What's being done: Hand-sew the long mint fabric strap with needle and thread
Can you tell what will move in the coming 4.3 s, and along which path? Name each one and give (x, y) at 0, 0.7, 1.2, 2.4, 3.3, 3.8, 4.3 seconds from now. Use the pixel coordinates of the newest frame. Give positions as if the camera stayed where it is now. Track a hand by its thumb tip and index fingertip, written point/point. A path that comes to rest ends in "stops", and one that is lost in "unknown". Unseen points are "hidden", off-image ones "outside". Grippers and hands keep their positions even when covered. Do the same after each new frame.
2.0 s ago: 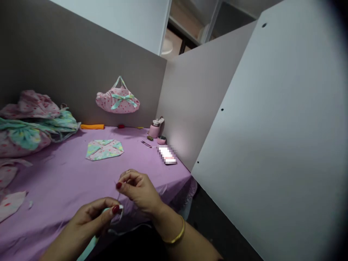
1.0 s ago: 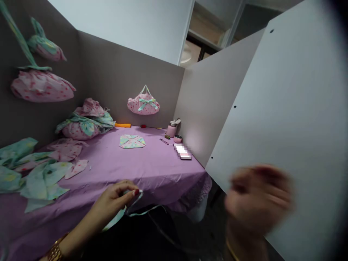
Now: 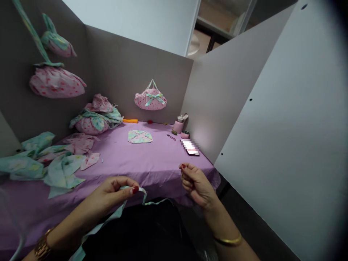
long mint fabric strap: (142, 190) (137, 186) (133, 185) (141, 197) (137, 200) (130, 212) (118, 203)
sewing needle with thread: (180, 167) (146, 197) (168, 177) hidden hidden hidden hidden
left hand: (140, 187)/(140, 192) (132, 184)/(133, 187) (130, 183)/(130, 187) (144, 196)/(150, 196) (125, 202)/(125, 211) (91, 232)/(103, 221) (76, 201)/(82, 207)
right hand: (177, 170)/(176, 171) (145, 199)/(140, 192) (168, 174)/(170, 178) (144, 196)/(144, 200) (157, 194)/(154, 200) (153, 209)/(151, 210) (153, 207)/(149, 207)

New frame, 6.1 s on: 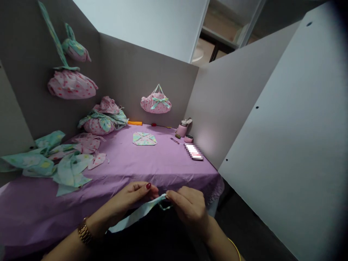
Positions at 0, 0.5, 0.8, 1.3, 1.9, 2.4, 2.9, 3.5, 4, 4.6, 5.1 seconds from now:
left hand: (152, 184)/(158, 195) (157, 197)/(155, 207) (154, 196)/(151, 206) (153, 200)/(153, 205) (145, 200)/(153, 202) (148, 203)/(146, 207) (150, 203)/(155, 198) (144, 201)/(152, 196) (146, 204)/(151, 210) (147, 206)/(151, 210) (144, 212)/(151, 216)
right hand: (172, 196)/(167, 195) (173, 197)/(166, 196) (172, 199)/(165, 199) (171, 199)/(166, 200) (169, 200)/(165, 200) (170, 201)/(165, 201) (167, 202)/(163, 203) (169, 202)/(164, 204) (169, 202)/(164, 204) (168, 203)/(163, 205) (166, 204)/(162, 206)

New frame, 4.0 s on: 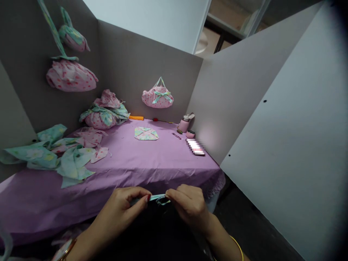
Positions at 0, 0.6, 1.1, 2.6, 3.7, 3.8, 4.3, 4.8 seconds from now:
long mint fabric strap: (157, 196) (158, 197) (158, 200) (154, 202) (154, 209) (155, 209) (152, 202) (152, 201)
left hand: (150, 197)/(154, 203) (150, 199)/(155, 203) (148, 205)/(154, 209) (150, 201)/(154, 206) (153, 209)/(155, 218) (152, 209)/(154, 219) (148, 202)/(153, 204) (148, 202)/(154, 202)
right hand: (172, 196)/(167, 198) (172, 196)/(166, 198) (169, 197)/(165, 199) (161, 201)/(157, 206) (157, 206)/(158, 211) (156, 204)/(157, 210) (162, 201)/(157, 206) (157, 207)/(145, 204)

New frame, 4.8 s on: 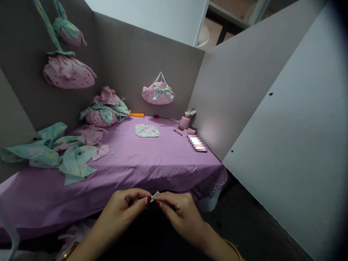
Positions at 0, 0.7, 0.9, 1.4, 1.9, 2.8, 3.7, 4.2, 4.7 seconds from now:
long mint fabric strap: (154, 197) (153, 200) (154, 200) (152, 198) (151, 187) (128, 163) (136, 167) (153, 188) (152, 193)
sewing needle with thread: hidden hidden hidden (153, 196) (147, 185) (185, 205) (174, 174) (159, 170) (230, 143)
left hand: (150, 198)/(156, 198) (149, 200)/(157, 199) (149, 200)/(156, 200) (146, 200)/(153, 200) (145, 192)/(149, 191) (122, 164)/(123, 163) (131, 168)/(133, 166) (148, 188)/(154, 189) (151, 190)/(155, 195)
right hand: (159, 204)/(147, 201) (159, 203)/(152, 196) (160, 202)/(151, 199) (155, 198)/(151, 196) (160, 180)/(153, 179) (195, 213)/(196, 218) (176, 173)/(172, 176) (160, 162)/(161, 164) (244, 138)/(252, 139)

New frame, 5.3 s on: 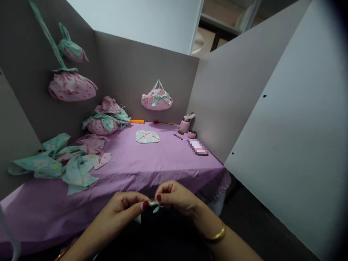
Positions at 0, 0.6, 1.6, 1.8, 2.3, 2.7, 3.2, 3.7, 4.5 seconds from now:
long mint fabric strap: (153, 204) (155, 208) (149, 197) (158, 211) (159, 221) stops
sewing needle with thread: (156, 200) hidden (189, 169) (167, 181) (161, 188) (163, 195) (160, 203) (178, 171) hidden
left hand: (152, 202)/(154, 208) (154, 204)/(155, 213) (149, 195)/(151, 199) (156, 207)/(157, 214) (157, 216)/(159, 225) (157, 216)/(157, 224) (155, 215)/(157, 221) (155, 216)/(156, 224) (158, 215)/(157, 226)
right hand: (156, 198)/(156, 202) (153, 217)/(156, 205) (188, 168)/(188, 168) (169, 181)/(163, 179) (163, 186)/(163, 193) (162, 191)/(165, 197) (161, 200)/(164, 203) (179, 163)/(182, 171) (188, 162)/(187, 162)

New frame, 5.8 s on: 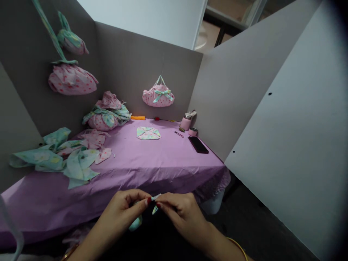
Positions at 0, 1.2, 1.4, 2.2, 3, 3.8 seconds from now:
long mint fabric strap: (154, 199) (155, 202) (154, 201) (148, 188) (131, 179) (143, 176)
sewing needle with thread: hidden hidden hidden (171, 189) (214, 161) (163, 170)
left hand: (153, 199)/(155, 204) (152, 201)/(160, 200) (151, 200)/(156, 202) (142, 191)/(147, 188) (126, 180)/(129, 179) (136, 178)/(141, 176)
right hand: (159, 205)/(148, 205) (160, 203)/(153, 202) (160, 201)/(154, 202) (172, 190)/(166, 176) (228, 154)/(220, 153) (169, 171)/(164, 171)

